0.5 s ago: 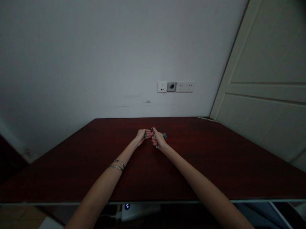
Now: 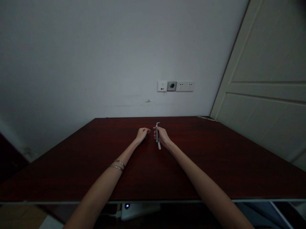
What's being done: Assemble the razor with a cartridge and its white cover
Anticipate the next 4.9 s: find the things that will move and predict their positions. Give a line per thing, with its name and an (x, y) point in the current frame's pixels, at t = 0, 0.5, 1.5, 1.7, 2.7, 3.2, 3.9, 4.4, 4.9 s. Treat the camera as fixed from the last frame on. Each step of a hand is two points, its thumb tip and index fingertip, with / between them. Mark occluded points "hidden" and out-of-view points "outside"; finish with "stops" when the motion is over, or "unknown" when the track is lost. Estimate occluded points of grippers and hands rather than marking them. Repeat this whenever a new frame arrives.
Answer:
razor handle, grey and black: (157, 133) (157, 127) (153, 128) (153, 128) (151, 130) (150, 131) (150, 130) (148, 128) (153, 129)
white toothbrush with dark bristles: (159, 143) (159, 143) (159, 143) (157, 141) (160, 121) (158, 124) (158, 124) (165, 126) (168, 122)
left hand: (148, 129)/(151, 131) (158, 132)/(158, 127) (155, 131)/(155, 130) (155, 131)/(155, 130) (151, 133)/(154, 131) (150, 132)/(154, 131) (149, 132)/(153, 130) (149, 130)/(151, 128) (156, 133)/(155, 132)
right hand: (156, 126)/(154, 128) (156, 124)/(155, 123) (161, 132)/(161, 133) (156, 136)/(158, 136) (170, 127)/(166, 123) (168, 130)/(164, 126) (168, 129)/(164, 125) (170, 129)/(166, 125) (173, 126)/(167, 121)

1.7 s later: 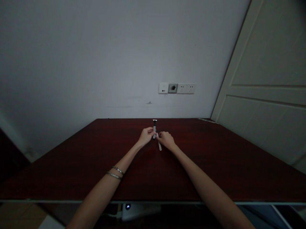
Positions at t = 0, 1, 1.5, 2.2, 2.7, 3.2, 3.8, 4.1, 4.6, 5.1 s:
white toothbrush with dark bristles: (159, 142) (165, 123) (163, 126) (163, 126) (169, 127) (171, 124) (165, 122) (168, 122) (162, 127) (161, 130)
left hand: (157, 132)/(157, 131) (152, 134)/(156, 132) (152, 134)/(155, 132) (151, 133)/(154, 132) (150, 132)/(153, 129) (157, 134)/(156, 134) stops
right hand: (157, 137)/(159, 137) (171, 129)/(167, 124) (169, 131)/(165, 127) (169, 130)/(165, 126) (171, 130)/(167, 126) (174, 127)/(168, 122) (171, 127)/(166, 122) (172, 127)/(167, 123) (166, 127)/(164, 126) (161, 132)/(162, 135)

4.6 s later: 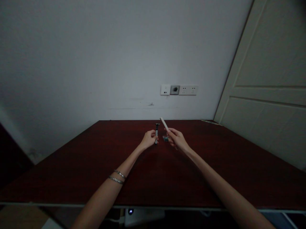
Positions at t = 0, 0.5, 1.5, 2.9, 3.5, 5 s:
white toothbrush with dark bristles: (168, 132) (167, 137) (163, 137) (177, 127) (173, 133) (164, 138)
right hand: (168, 130)/(167, 129) (164, 135)/(164, 137) (160, 135)/(160, 138) (177, 127)/(177, 129) (174, 134)/(174, 137) (163, 133)/(163, 137)

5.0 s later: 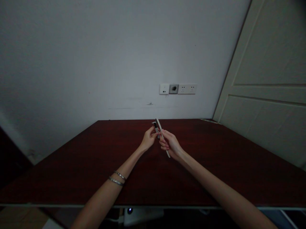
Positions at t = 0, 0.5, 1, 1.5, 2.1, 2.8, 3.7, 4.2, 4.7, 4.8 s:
razor handle, grey and black: (157, 130) (154, 128) (154, 128) (155, 131) (155, 132) (153, 131) (151, 128) stops
white toothbrush with dark bristles: (163, 137) (161, 142) (163, 134) (168, 126) (171, 127) (173, 131) (172, 133) (166, 146) stops
left hand: (159, 134)/(159, 130) (156, 132)/(156, 130) (156, 132)/(155, 130) (156, 135)/(156, 134) (157, 136)/(157, 135) (151, 132)/(156, 128) (151, 129)/(154, 127) (152, 129)/(153, 128) stops
right hand: (162, 132)/(161, 136) (161, 135)/(160, 138) (163, 132)/(162, 135) (167, 125)/(166, 127) (170, 127)/(169, 128) (172, 132)/(172, 134) (173, 134)/(170, 135) (166, 146)/(162, 146) (167, 138)/(164, 136) (167, 135)/(165, 135)

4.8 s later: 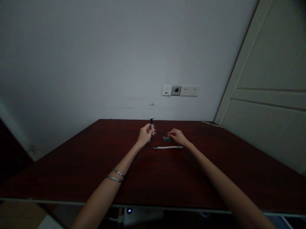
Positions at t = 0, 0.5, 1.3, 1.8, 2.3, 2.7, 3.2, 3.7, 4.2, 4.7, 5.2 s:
razor cartridge with green strip: (167, 140) (166, 140) (165, 132) (161, 134) (161, 133) (160, 132) (161, 132) (161, 132) (160, 132) (162, 129) (162, 130)
right hand: (168, 136)/(166, 136) (167, 138)/(166, 139) (167, 132)/(166, 132) (163, 133)/(161, 135) (163, 135)/(160, 132) (164, 135)/(160, 134) (163, 135)/(160, 133) (163, 135)/(160, 133) (164, 134)/(161, 133) (167, 129)/(166, 131) (166, 130)/(165, 131)

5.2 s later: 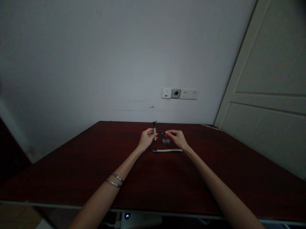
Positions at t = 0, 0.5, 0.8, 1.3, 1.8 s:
razor handle, grey and black: (155, 131) (157, 134) (158, 136) stops
left hand: (158, 134)/(156, 131) (160, 139)/(160, 137) (162, 142)/(160, 141) stops

